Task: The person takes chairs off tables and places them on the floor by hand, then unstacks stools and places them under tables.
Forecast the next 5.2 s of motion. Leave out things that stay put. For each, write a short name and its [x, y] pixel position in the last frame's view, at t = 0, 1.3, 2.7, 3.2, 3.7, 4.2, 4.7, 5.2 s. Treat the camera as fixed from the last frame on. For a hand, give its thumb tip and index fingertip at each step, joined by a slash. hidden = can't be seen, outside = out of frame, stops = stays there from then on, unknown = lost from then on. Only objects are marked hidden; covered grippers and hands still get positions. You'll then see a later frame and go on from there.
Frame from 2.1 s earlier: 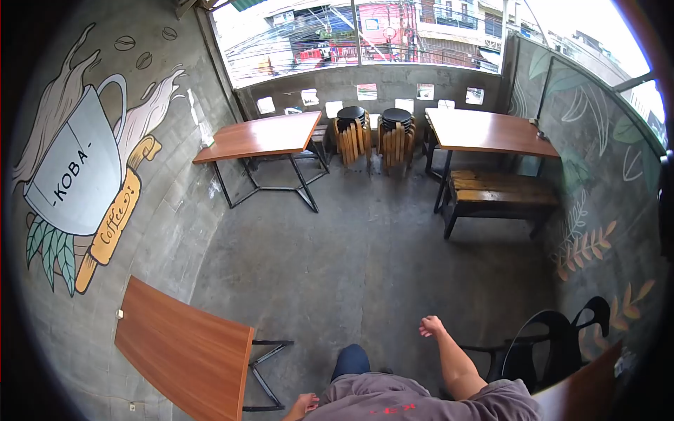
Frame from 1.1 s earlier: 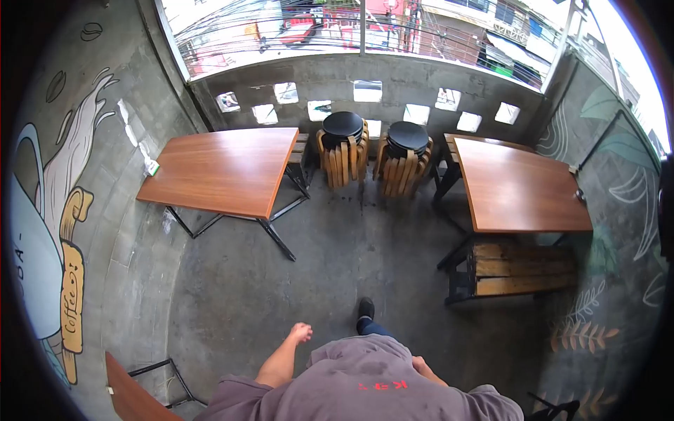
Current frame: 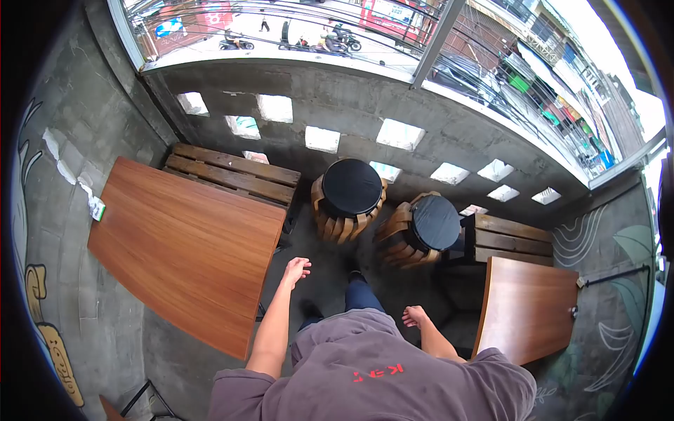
round black stool with wooden legs: [352, 187] [358, 180] outside outside outside hidden hidden hidden
left hand: [305, 261]/[308, 262] [339, 195]/[339, 198] outside outside unknown
right hand: [405, 309]/[403, 313] [377, 148]/[384, 153] outside outside unknown

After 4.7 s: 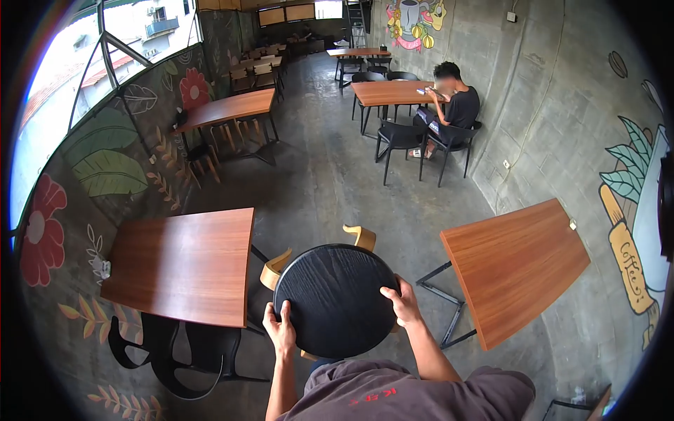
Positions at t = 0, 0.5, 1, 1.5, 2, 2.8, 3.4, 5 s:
round black stool with wooden legs: [337, 300] [299, 194] [280, 142] [259, 116] [238, 108] [219, 111] [222, 129] [226, 132]
left hand: [285, 304]/[285, 303] [265, 188]/[262, 199] [254, 143]/[253, 151] [238, 118]/[238, 124] [223, 108]/[223, 115] [208, 109]/[206, 113] [212, 129]/[212, 132] [220, 136]/[220, 138]
right hand: [384, 288]/[382, 281] [335, 182]/[336, 183] [303, 129]/[303, 132] [275, 103]/[275, 106] [252, 95]/[252, 99] [233, 105]/[233, 108] [234, 125]/[234, 128] [238, 137]/[237, 139]

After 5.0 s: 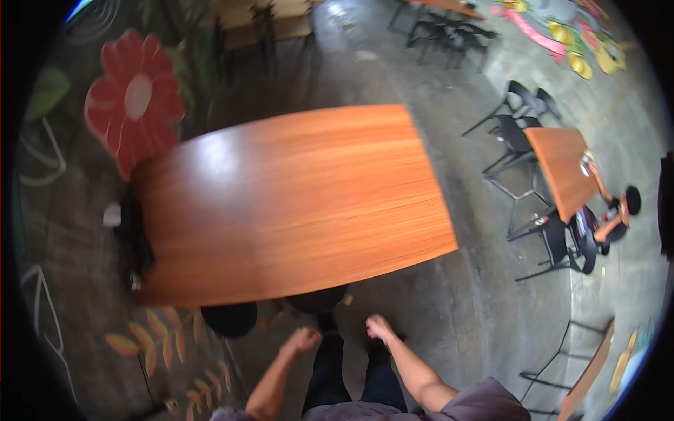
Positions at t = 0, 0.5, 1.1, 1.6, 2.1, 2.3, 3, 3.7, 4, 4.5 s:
right hand: [369, 321]/[369, 325] [449, 400]/[444, 401] outside outside outside outside outside outside unknown

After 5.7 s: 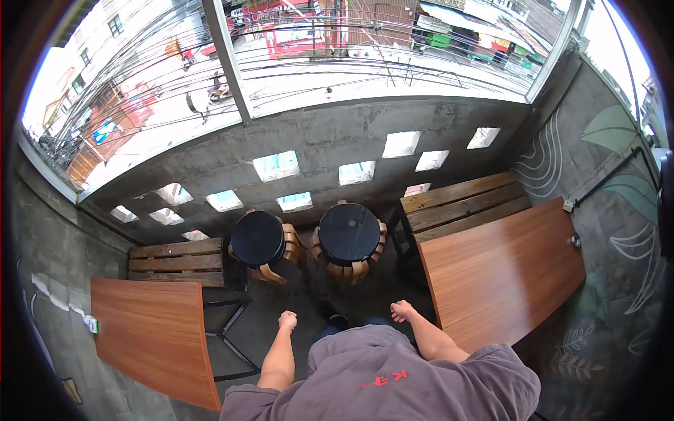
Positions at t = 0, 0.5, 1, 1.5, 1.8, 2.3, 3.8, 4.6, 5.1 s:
round black stool with wooden legs: [349, 232] [349, 232] [348, 231] [349, 224] [347, 219] [292, 337] hidden hidden hidden
left hand: [292, 316]/[296, 316] [310, 251]/[313, 258] [329, 236]/[320, 244] [322, 235]/[321, 239] [308, 235]/[309, 242] [260, 399]/[264, 382] unknown
right hand: [391, 306]/[391, 311] [379, 253]/[383, 256] [364, 214]/[373, 206] [369, 193]/[377, 197] [377, 177]/[385, 187] [303, 305]/[321, 295] unknown

